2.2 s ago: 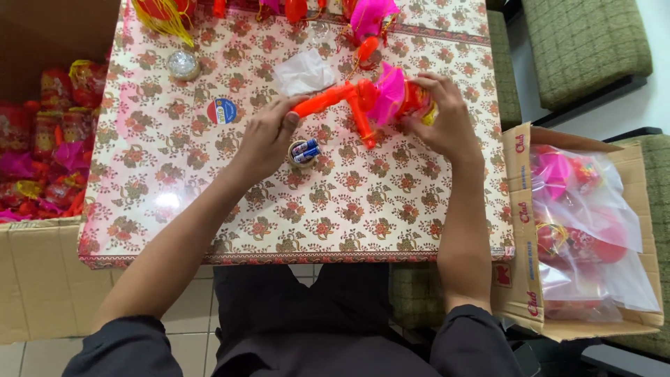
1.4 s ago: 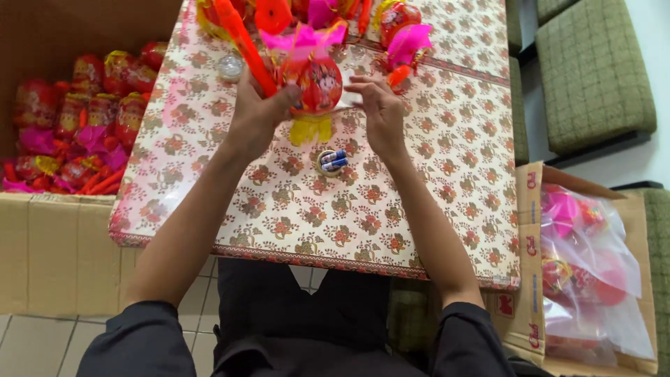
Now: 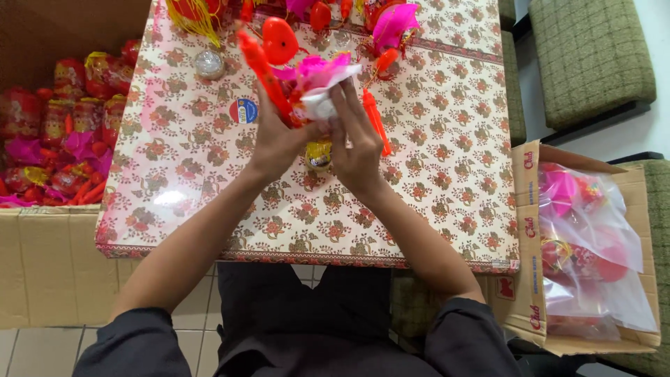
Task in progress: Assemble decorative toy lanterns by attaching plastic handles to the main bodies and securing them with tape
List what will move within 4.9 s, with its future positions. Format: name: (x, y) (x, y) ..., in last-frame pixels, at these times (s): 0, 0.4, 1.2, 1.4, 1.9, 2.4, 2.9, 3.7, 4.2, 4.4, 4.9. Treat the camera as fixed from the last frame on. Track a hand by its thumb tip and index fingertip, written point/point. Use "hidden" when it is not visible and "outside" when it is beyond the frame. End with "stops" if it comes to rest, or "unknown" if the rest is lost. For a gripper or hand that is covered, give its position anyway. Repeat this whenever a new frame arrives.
red toy lantern with pink roof and handle: (312, 96) (318, 109) (317, 103) (324, 109) (333, 119) (335, 118) (332, 123) (332, 112) (315, 113) (317, 109) (324, 109)
white tissue: (325, 98) (346, 89) (350, 107) (355, 107) (362, 120) (372, 104) (362, 113) (361, 109) (357, 108) (343, 118) (370, 113)
left hand: (331, 124)/(296, 84) (316, 130)/(293, 86) (290, 106)/(290, 78) (300, 105)/(295, 82) (338, 144)/(314, 90) (307, 115)/(300, 109) (335, 136)/(313, 99) (302, 114)/(302, 103) (290, 108)/(289, 89) (304, 105)/(279, 85) (310, 115)/(308, 94)
right hand: (334, 120)/(333, 92) (356, 124)/(348, 104) (356, 115)/(356, 110) (361, 114)/(346, 121) (367, 100)/(343, 105) (374, 113)/(353, 114) (356, 120)/(354, 94) (365, 111)/(341, 95) (359, 113)/(345, 105) (324, 123)/(346, 99) (363, 111)/(348, 122)

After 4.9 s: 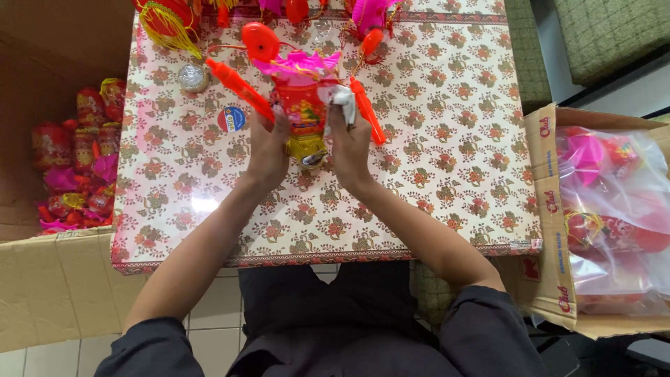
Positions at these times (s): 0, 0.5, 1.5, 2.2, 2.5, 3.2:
red toy lantern with pink roof and handle: (300, 105) (288, 104) (286, 107) (258, 85) (259, 85) (486, 82)
white tissue: (342, 104) (325, 112) (342, 102) (315, 91) (319, 97) (319, 97)
left hand: (283, 114)/(284, 92) (269, 113)/(275, 86) (250, 103)/(291, 86) (219, 84)/(242, 72) (222, 81)/(235, 67) (460, 90)/(450, 97)
right hand: (333, 103)/(321, 116) (298, 123)/(318, 99) (301, 90)/(299, 91) (321, 112)/(321, 69) (313, 96)/(321, 46) (501, 72)/(514, 65)

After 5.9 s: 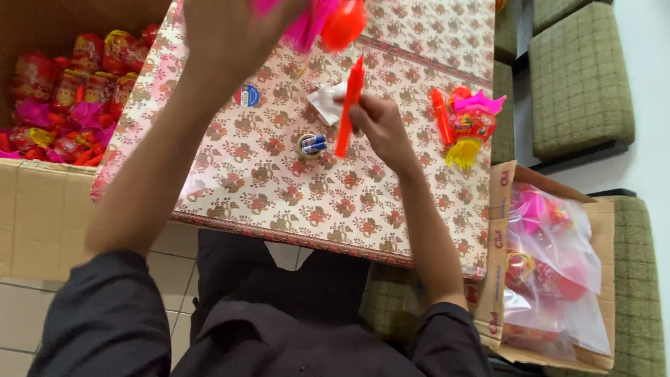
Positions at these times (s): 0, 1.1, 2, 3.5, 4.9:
red toy lantern with pink roof and heart charm: (298, 19) (188, 155) stops
orange plastic handle tube: (349, 110) (300, 205) (309, 205) (329, 181) (331, 180)
left hand: (297, 21)/(252, 27) (292, 220)/(297, 199) (289, 196)/(283, 192) (310, 183)/(307, 158) (309, 176)/(308, 160)
right hand: (350, 107)/(336, 105) (310, 205)/(297, 201) (307, 208)/(308, 193) (322, 177)/(319, 168) (328, 176)/(326, 170)

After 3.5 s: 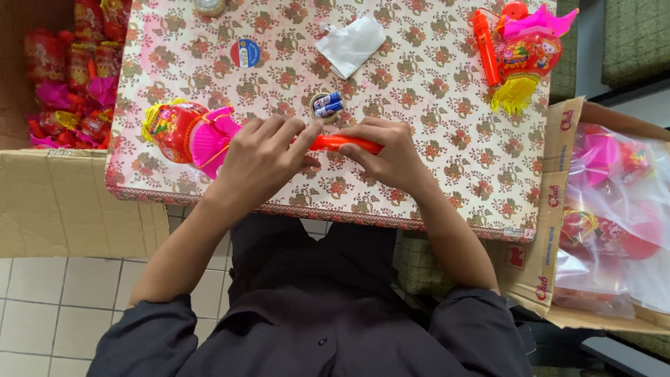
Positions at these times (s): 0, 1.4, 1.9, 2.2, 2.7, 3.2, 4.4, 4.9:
orange plastic handle tube: (348, 145) (353, 146) (374, 133) (356, 142) (315, 148) (315, 142) (324, 144) (323, 141)
blue AA battery: (327, 101) (327, 101) (327, 101) (327, 101) (327, 101) (329, 98) (339, 143) hidden
left hand: (323, 155)/(316, 126) (321, 147)/(318, 127) (319, 155)/(319, 139) (335, 164)/(323, 128) (321, 153)/(329, 125) (332, 143)/(330, 108) (335, 149)/(339, 128) (329, 145)/(333, 124)
right hand: (336, 146)/(333, 135) (343, 145)/(340, 137) (368, 131)/(363, 127) (354, 136)/(348, 135) (350, 107)/(348, 101) (336, 92)/(334, 87) (338, 143)/(341, 146) (345, 109)/(338, 100)

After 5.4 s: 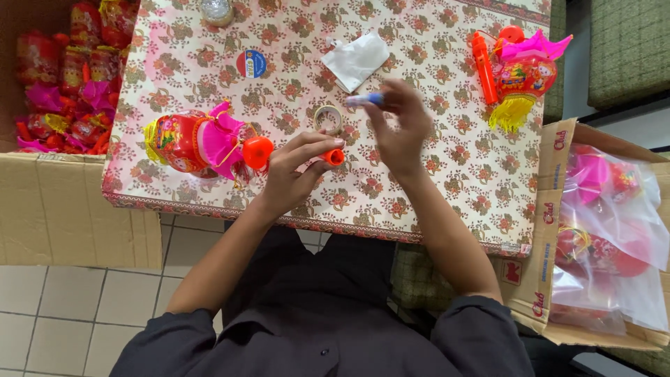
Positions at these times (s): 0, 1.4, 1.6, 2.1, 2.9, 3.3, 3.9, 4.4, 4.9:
orange plastic handle tube: (332, 158) (366, 150) (364, 155) (360, 163) (365, 168) (360, 167) (363, 164) (363, 165) (365, 170)
blue AA battery: (364, 99) (364, 141) (359, 153) (336, 162) hidden hidden hidden hidden hidden
left hand: (335, 162)/(339, 143) (294, 182)/(318, 166) (301, 183)/(312, 175) (326, 171)/(327, 153) (330, 163)/(335, 153) (333, 164)/(337, 157) (330, 163)/(334, 157) (329, 164)/(333, 156) (334, 167)/(335, 159)
right hand: (365, 105)/(376, 94) (361, 164)/(372, 141) (363, 166)/(369, 148) (357, 170)/(356, 155) (359, 175)/(361, 152) (367, 162)/(356, 156) (361, 164)/(357, 160) (353, 169)/(354, 157) (353, 175)/(357, 158)

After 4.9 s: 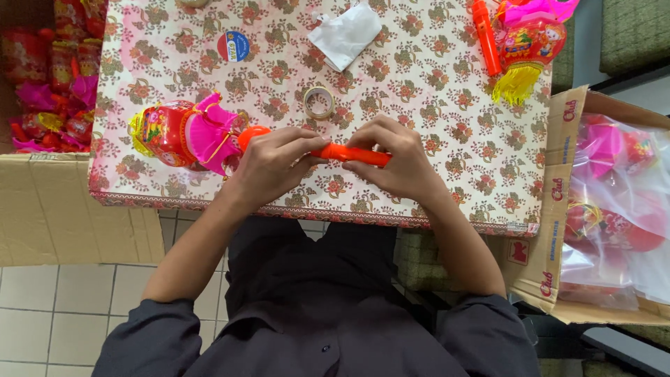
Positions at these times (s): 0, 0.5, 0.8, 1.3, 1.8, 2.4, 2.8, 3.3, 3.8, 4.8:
red toy lantern with pink roof and heart charm: (176, 134) (176, 134) (176, 134) (176, 134) (176, 134) (176, 134) (176, 134) (176, 134) (201, 132) (235, 125)
orange plastic handle tube: (357, 155) (350, 154) (348, 147) (349, 148) (356, 159) (345, 163) (348, 167) (368, 157) (365, 125) (372, 116)
left hand: (325, 153)/(325, 144) (327, 156)/(327, 146) (323, 152)/(322, 139) (322, 150)/(322, 135) (333, 163)/(334, 144) (334, 168)/(323, 148) (335, 169)/(323, 152) (168, 138)/(165, 91) (180, 109)/(214, 110) (203, 98)/(256, 86)
right hand: (344, 160)/(347, 142) (351, 144)/(357, 134) (357, 153)/(350, 144) (346, 161)/(344, 135) (353, 162)/(342, 154) (351, 166)/(337, 158) (353, 168)/(336, 167) (363, 160)/(353, 151) (366, 118)/(352, 138) (376, 115)/(363, 124)

